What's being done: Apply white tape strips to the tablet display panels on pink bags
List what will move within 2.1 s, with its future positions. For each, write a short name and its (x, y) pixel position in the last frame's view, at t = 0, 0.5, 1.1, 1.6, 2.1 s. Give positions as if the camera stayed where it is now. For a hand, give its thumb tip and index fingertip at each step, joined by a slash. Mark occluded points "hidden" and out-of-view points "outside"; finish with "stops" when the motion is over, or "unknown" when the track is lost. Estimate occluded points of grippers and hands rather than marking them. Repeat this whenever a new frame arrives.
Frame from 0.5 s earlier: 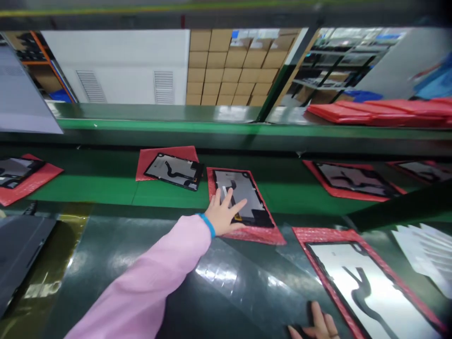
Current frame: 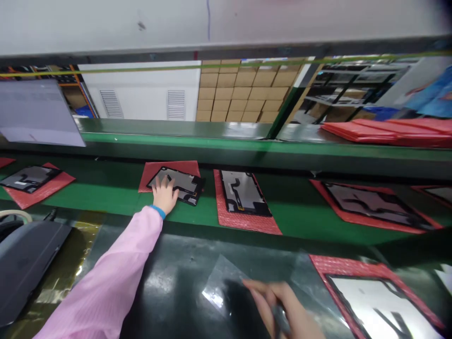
tablet display panel: (177, 185) (158, 186) (153, 189) (127, 232) (111, 318)
pink bubble bag: (168, 175) (168, 175) (167, 181) (165, 230) outside
left hand: (186, 192)/(181, 181) (163, 197)/(151, 187) (148, 189)/(151, 190) (129, 224)/(130, 216) (109, 291)/(111, 257)
right hand: (251, 289)/(261, 302) (178, 171)/(182, 169) (177, 181)/(181, 183) unknown

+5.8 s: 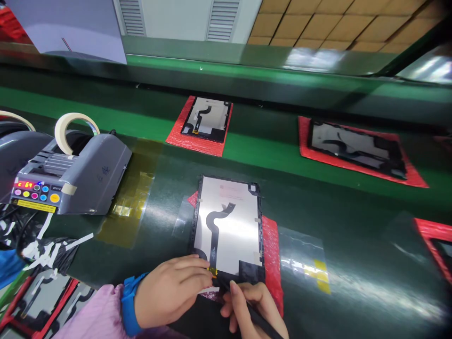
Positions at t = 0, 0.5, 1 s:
left hand: (195, 288)/(220, 291) (219, 323)/(234, 318) (221, 324)/(237, 323)

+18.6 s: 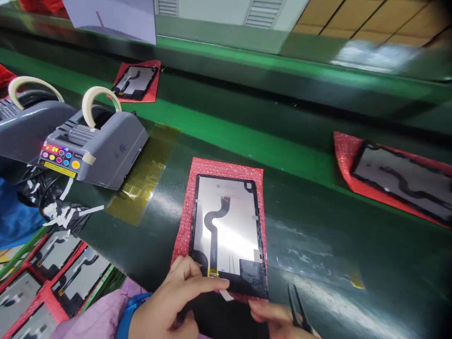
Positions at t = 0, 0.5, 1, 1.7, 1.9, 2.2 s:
tablet display panel: (228, 234) (228, 234) (228, 234) (228, 236) (230, 188) (217, 94)
pink bubble bag: (222, 226) (222, 226) (222, 226) (225, 228) (231, 194) (226, 111)
black tweezers: hidden (250, 236) (235, 226) (300, 267) (335, 268) (397, 269)
left hand: (183, 310)/(229, 283) (174, 270)/(204, 247) (189, 245)/(208, 234) (214, 289)/(235, 257) (227, 232)/(242, 203) (236, 117)/(233, 100)

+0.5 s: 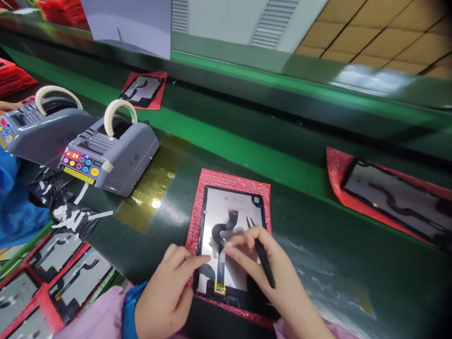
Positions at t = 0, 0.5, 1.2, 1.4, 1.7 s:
tablet display panel: (232, 247) (232, 247) (234, 248) (237, 200) (228, 108)
pink bubble bag: (228, 240) (228, 240) (232, 241) (239, 207) (235, 124)
black tweezers: (261, 252) (244, 240) (308, 287) (344, 290) (409, 296)
left hand: (183, 281)/(214, 260) (197, 256)/(216, 245) (220, 304)/(244, 272) (234, 244)/(250, 216) (245, 131)/(243, 114)
right hand: (229, 248)/(255, 257) (217, 228)/(235, 239) (286, 276)/(293, 277) unknown

